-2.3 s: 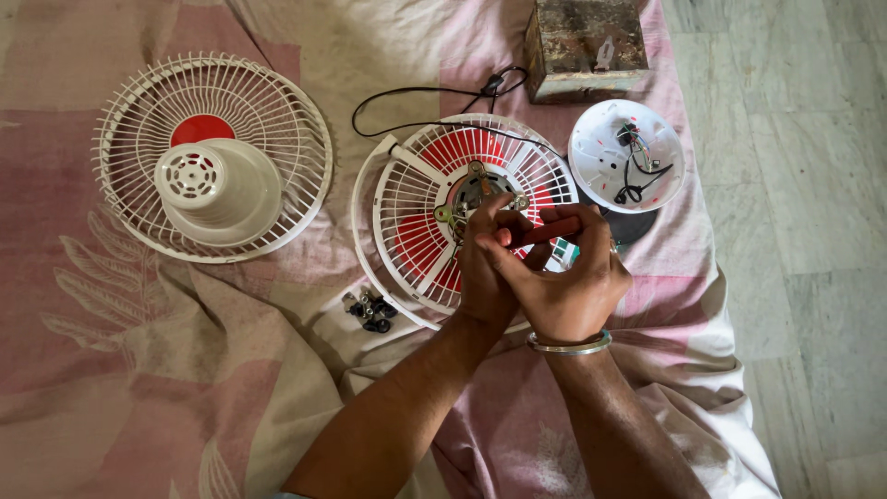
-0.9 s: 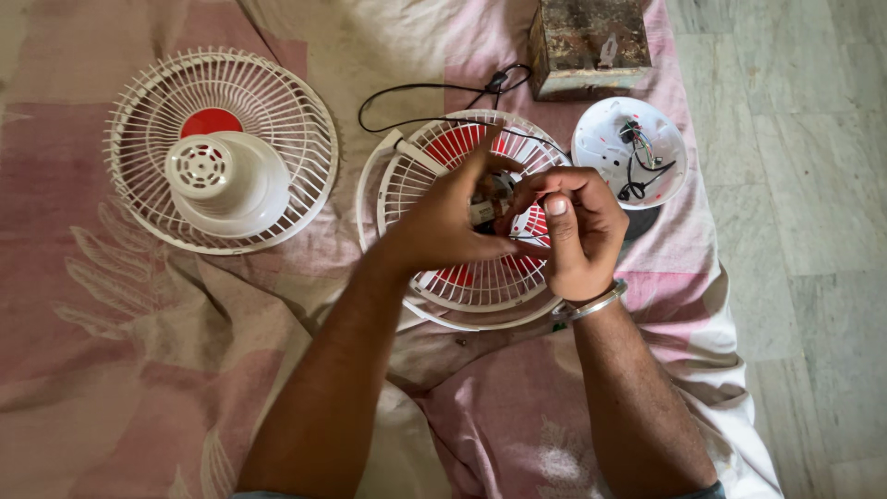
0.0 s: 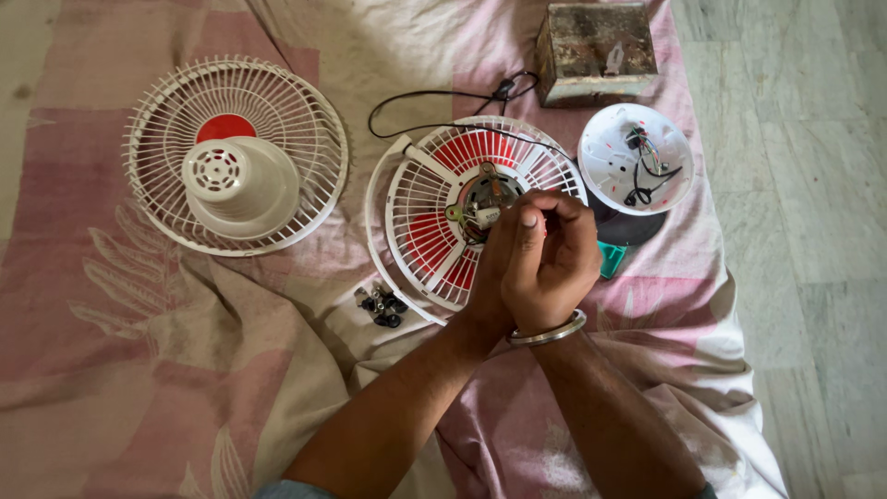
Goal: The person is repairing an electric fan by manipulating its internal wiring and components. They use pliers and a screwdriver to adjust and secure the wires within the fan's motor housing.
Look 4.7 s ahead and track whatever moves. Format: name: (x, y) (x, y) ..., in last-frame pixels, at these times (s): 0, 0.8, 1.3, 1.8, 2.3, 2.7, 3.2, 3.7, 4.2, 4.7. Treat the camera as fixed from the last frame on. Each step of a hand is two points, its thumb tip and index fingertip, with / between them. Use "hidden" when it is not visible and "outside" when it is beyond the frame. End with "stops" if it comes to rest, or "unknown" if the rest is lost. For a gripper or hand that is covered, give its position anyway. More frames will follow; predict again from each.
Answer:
red-handled pliers: hidden (537, 228) (536, 230) (527, 233) (535, 221) (523, 223) (516, 220) (514, 219) (519, 229) (505, 234)
left hand: (553, 239)/(547, 208) (555, 233)/(555, 201) (555, 252)/(556, 203) (541, 235)/(543, 216) (557, 261)/(543, 173) (514, 228)/(517, 214) (520, 211)/(529, 194) (522, 231)/(524, 213) (519, 235)/(514, 226) (457, 301)/(435, 190)
right hand: (530, 211)/(539, 201) (626, 204)/(613, 156) (514, 269)/(555, 159) (498, 224)/(530, 210) (561, 184)/(593, 192) (585, 183)/(577, 194) (569, 194)/(561, 199) (530, 232)/(538, 180) (530, 232)/(509, 184) (528, 217)/(509, 190)

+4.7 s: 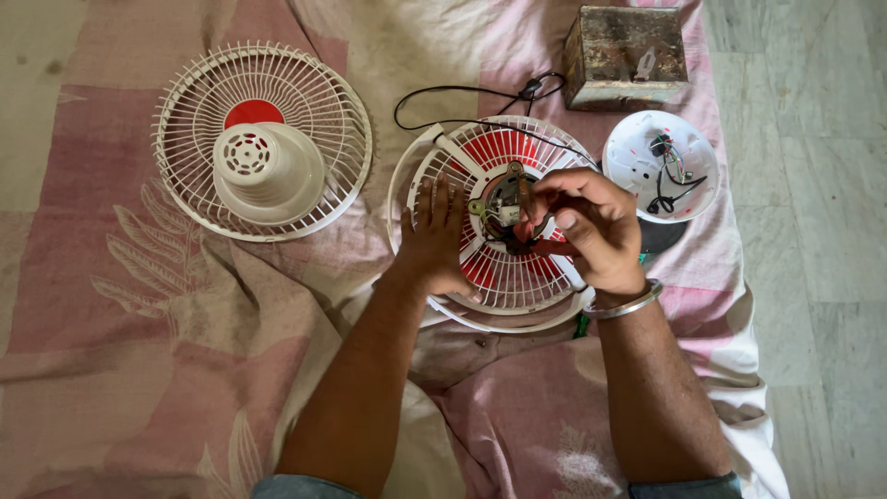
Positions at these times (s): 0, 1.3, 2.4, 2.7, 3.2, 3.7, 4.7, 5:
right hand: (561, 217)/(540, 190) (578, 244)/(519, 245) (589, 237)/(528, 217) (581, 243)/(521, 223) (557, 237)/(524, 207) (585, 243)/(517, 240) (552, 252)/(526, 213) (543, 247)/(524, 212)

